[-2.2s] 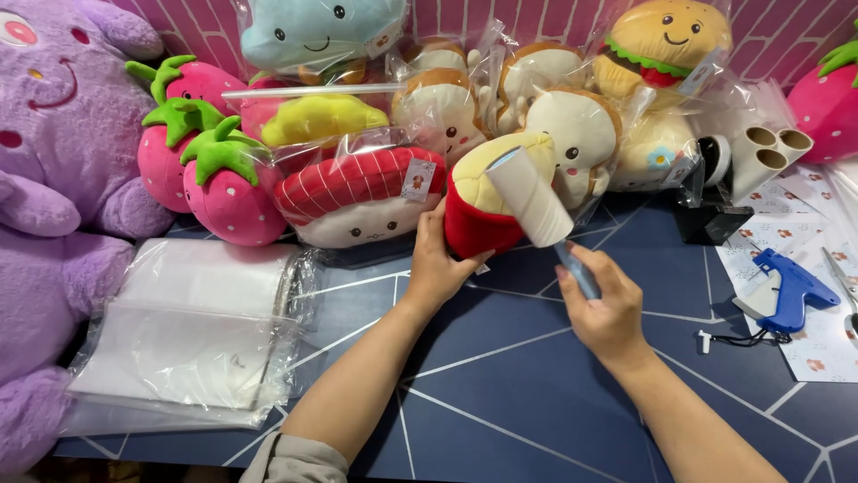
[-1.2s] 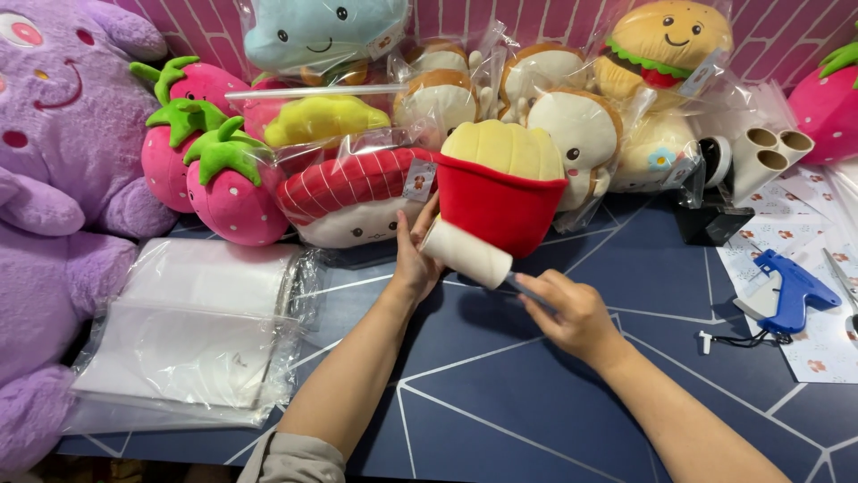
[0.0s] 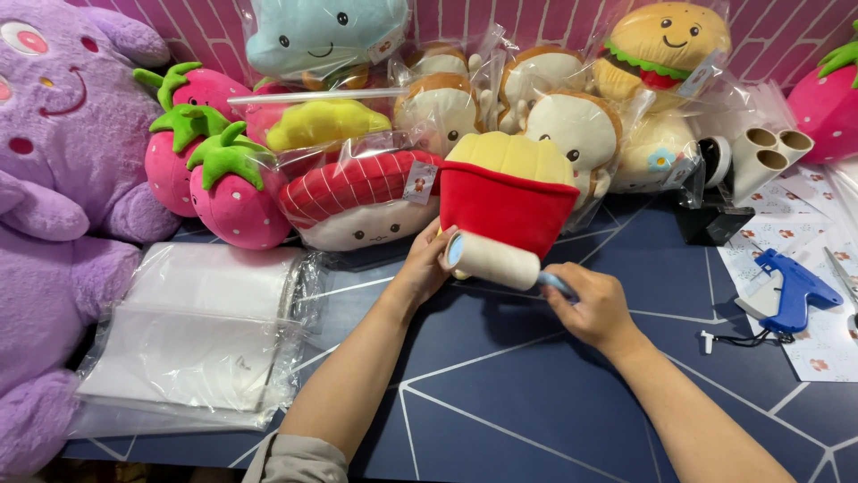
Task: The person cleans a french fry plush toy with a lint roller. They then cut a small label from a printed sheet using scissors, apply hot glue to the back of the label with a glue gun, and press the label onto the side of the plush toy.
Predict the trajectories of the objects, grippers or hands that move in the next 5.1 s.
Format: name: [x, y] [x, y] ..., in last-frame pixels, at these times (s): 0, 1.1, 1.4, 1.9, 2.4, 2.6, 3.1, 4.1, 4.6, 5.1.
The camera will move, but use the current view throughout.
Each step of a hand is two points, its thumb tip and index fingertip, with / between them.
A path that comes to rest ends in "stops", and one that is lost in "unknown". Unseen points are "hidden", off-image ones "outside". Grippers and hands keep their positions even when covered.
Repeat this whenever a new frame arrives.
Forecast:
red and yellow french fry plush: [507, 196] [505, 198] [502, 201] [505, 205] [504, 207] [501, 203] [481, 183] [484, 186] stops
lint roller with light blue handle: [509, 266] [536, 249] [600, 213] [526, 270] [545, 248] [521, 286] [507, 266] [553, 219] [561, 217] [553, 217]
left hand: [459, 224]/[464, 211] [441, 211]/[468, 219] [437, 212]/[468, 227] [450, 212]/[490, 244] [443, 218]/[486, 241] [442, 211]/[483, 231] [464, 231]/[446, 201] [482, 241]/[449, 196] [484, 243]/[451, 196] [488, 248]/[451, 194]
right hand: [542, 283]/[543, 279] [555, 275]/[565, 282] [606, 247]/[598, 250] [548, 286]/[564, 291] [561, 274]/[564, 269] [544, 291]/[563, 301] [534, 286]/[553, 289] [568, 255]/[573, 273] [578, 251]/[583, 275] [571, 253]/[578, 270]

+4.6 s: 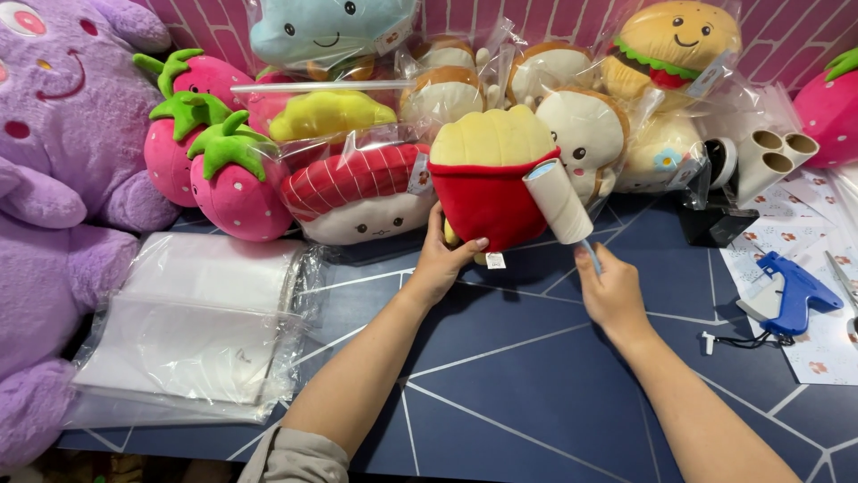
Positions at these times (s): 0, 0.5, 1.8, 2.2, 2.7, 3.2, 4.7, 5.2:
red and yellow french fry plush: [492, 181] [493, 179] [509, 182] [526, 198] [525, 200] [508, 198] [516, 193] [509, 190]
lint roller with light blue handle: [564, 215] [557, 215] [617, 221] [617, 198] [608, 198] [576, 204] [507, 240] [495, 254]
left hand: [487, 240]/[454, 192] [491, 245]/[454, 190] [501, 257]/[487, 205] [529, 291]/[529, 260] [481, 233]/[443, 191] [499, 250]/[443, 190] [504, 257]/[453, 191] [428, 206]/[452, 182]
right hand: [581, 250]/[586, 274] [574, 251]/[580, 269] [604, 258]/[591, 271] [554, 252]/[589, 263] [558, 254]/[586, 261] [594, 242]/[582, 257] [535, 273]/[538, 263] [529, 273]/[533, 262]

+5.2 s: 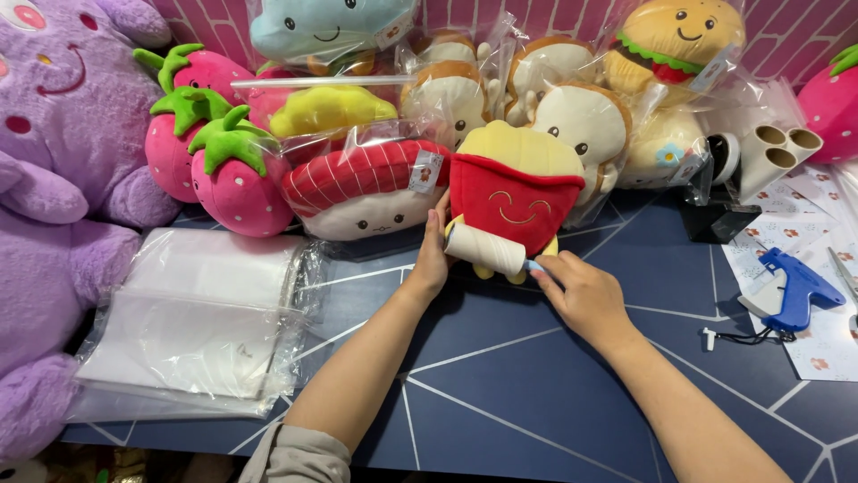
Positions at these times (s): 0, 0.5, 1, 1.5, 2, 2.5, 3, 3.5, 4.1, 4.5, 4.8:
lint roller with light blue handle: [499, 255] [533, 247] [587, 209] [558, 243] [528, 263] [513, 264] [504, 242] [533, 218] [540, 205] [514, 221] [495, 243]
left hand: [431, 206]/[456, 182] [469, 210]/[462, 190] [477, 218]/[468, 197] [453, 205]/[453, 185] [457, 204]/[455, 179] [459, 206]/[456, 179] [453, 205]/[453, 183] [451, 204]/[453, 178] [466, 219]/[459, 186] [464, 241]/[455, 188] [461, 237]/[454, 183]
right hand: [533, 274]/[537, 263] [563, 259]/[570, 260] [609, 237]/[604, 249] [581, 255]/[592, 267] [558, 268]/[577, 281] [541, 270]/[559, 283] [540, 266]/[541, 254] [560, 253]/[559, 243] [580, 245]/[576, 231] [555, 257]/[549, 243] [536, 266]/[528, 253]

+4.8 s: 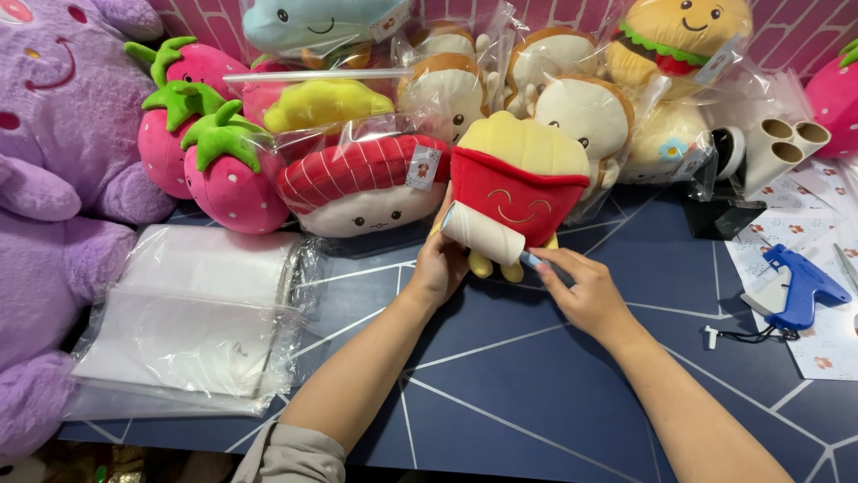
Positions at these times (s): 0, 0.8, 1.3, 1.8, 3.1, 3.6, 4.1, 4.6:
red and yellow french fry plush: [517, 181] [505, 174] [492, 181] [510, 182] [495, 181] [512, 183] stops
lint roller with light blue handle: [495, 240] [543, 236] [630, 227] [514, 289] [563, 172] [614, 234] [607, 240] [600, 246]
left hand: [460, 235]/[453, 179] [442, 215]/[457, 194] [436, 223]/[452, 210] [459, 207]/[478, 221] [467, 229]/[455, 243] [474, 230]/[438, 191] [459, 231]/[453, 186] [458, 230]/[445, 183]
right hand: [537, 264]/[529, 251] [568, 251]/[578, 269] [634, 239]/[615, 268] [543, 287]/[562, 289] [545, 214]/[556, 212] [642, 248]/[654, 251] [641, 254]/[664, 256] [635, 260]/[659, 261]

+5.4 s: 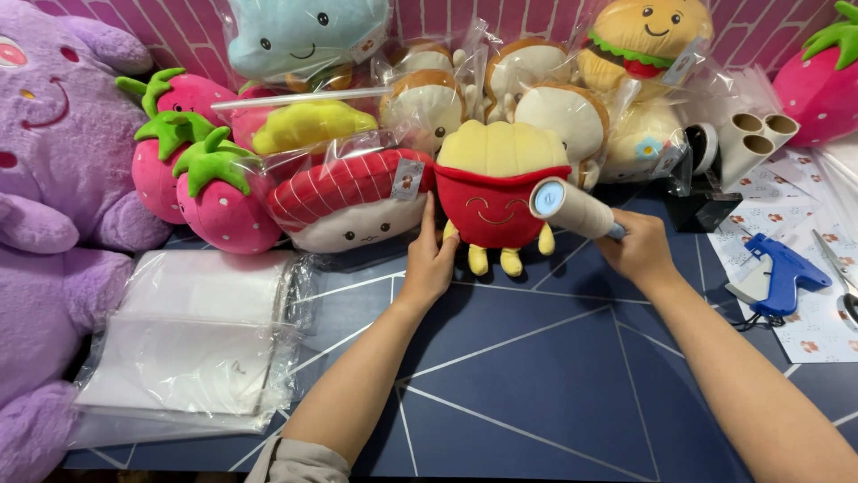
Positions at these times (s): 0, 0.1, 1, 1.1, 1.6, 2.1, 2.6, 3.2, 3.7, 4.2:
lint roller with light blue handle: [581, 213] [562, 198] [523, 260] [549, 241] [550, 255] [612, 166] [591, 162] [778, 143] [686, 182] [681, 176]
left hand: [454, 237]/[429, 192] [444, 240]/[436, 199] [436, 228]/[442, 203] [436, 228]/[442, 201] [438, 229]/[440, 199] [441, 232]/[437, 196] [438, 231]/[431, 194] [452, 248]/[434, 215] [475, 268]/[472, 242] [472, 265]/[470, 240]
right hand: [587, 226]/[602, 231] [576, 221]/[597, 227] [566, 263]/[576, 255] [587, 248]/[597, 242] [580, 245]/[597, 241] [570, 208]/[567, 194] [560, 206]/[564, 192] [830, 210]/[848, 180] [710, 142]/[738, 141] [709, 141]/[749, 115]

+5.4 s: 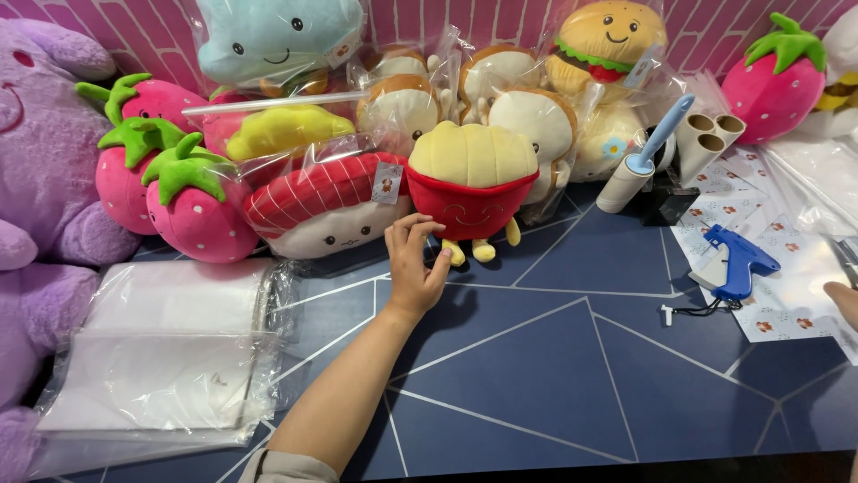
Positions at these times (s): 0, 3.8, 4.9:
printed sheet of labels: [784, 303] [784, 312] [466, 254]
black-handled scissors: [847, 263] outside [654, 215]
left hand: [450, 247]/[442, 234] [503, 272]/[497, 251] [397, 270]/[392, 251]

